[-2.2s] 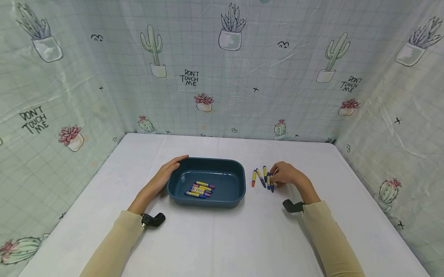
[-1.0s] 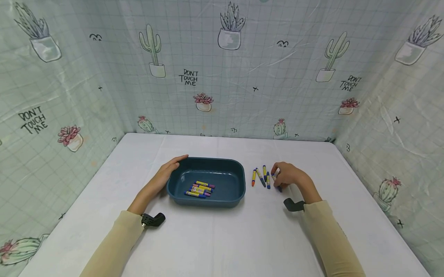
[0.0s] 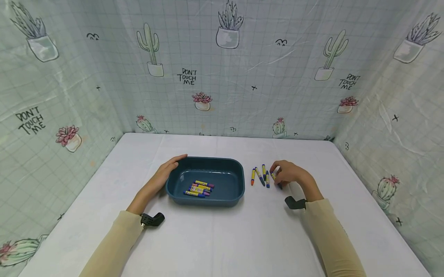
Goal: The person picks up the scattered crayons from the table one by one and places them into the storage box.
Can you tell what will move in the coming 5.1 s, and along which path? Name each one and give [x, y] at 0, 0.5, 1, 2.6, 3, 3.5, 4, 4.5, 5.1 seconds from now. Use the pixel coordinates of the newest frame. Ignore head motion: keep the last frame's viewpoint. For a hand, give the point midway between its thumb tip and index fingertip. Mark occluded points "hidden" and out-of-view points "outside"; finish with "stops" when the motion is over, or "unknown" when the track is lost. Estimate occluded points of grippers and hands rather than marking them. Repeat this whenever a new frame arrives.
dark purple crayon with yellow wrapper: [276, 180] [276, 179] [277, 178] [274, 174] [271, 172] [263, 166] [246, 161] [225, 164] [210, 172]
right hand: [271, 179] [271, 177] [271, 175] [268, 170] [266, 169] [258, 164] [241, 159] [221, 163] [206, 172]

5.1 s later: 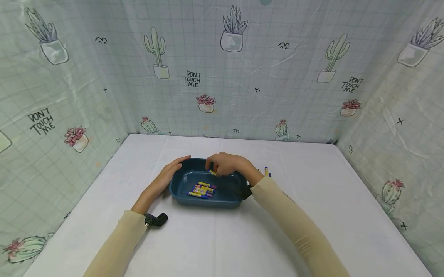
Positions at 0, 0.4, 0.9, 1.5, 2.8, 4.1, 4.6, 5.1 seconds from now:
dark purple crayon with yellow wrapper: [214, 173] [208, 178] [206, 180] [205, 182] stops
right hand: [209, 173] [204, 177] [202, 180] [200, 182] [200, 183] [200, 183] [200, 183] [202, 179]

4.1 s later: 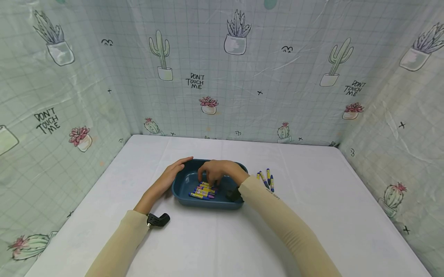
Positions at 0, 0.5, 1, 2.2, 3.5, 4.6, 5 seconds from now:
right hand: [202, 184] [203, 183] [204, 180] [229, 165] [269, 177] [269, 181] [270, 182]

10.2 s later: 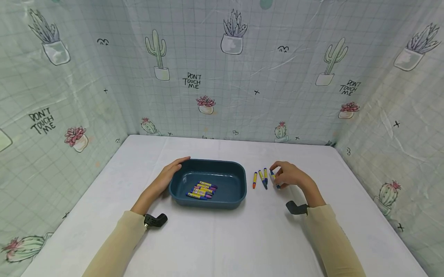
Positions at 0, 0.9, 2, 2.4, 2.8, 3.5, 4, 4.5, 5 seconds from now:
blue crayon with yellow wrapper: [275, 179] [275, 178] [260, 168] [244, 163] [230, 163] [213, 174] [210, 178] stops
right hand: [271, 177] [271, 175] [255, 166] [239, 162] [225, 162] [208, 173] [205, 177] [203, 178] [203, 180]

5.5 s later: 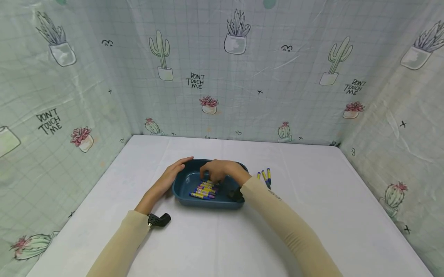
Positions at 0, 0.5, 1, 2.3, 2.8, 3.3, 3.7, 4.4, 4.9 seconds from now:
right hand: [205, 181] [205, 182] [206, 181] [245, 162] [265, 167] [267, 171] stops

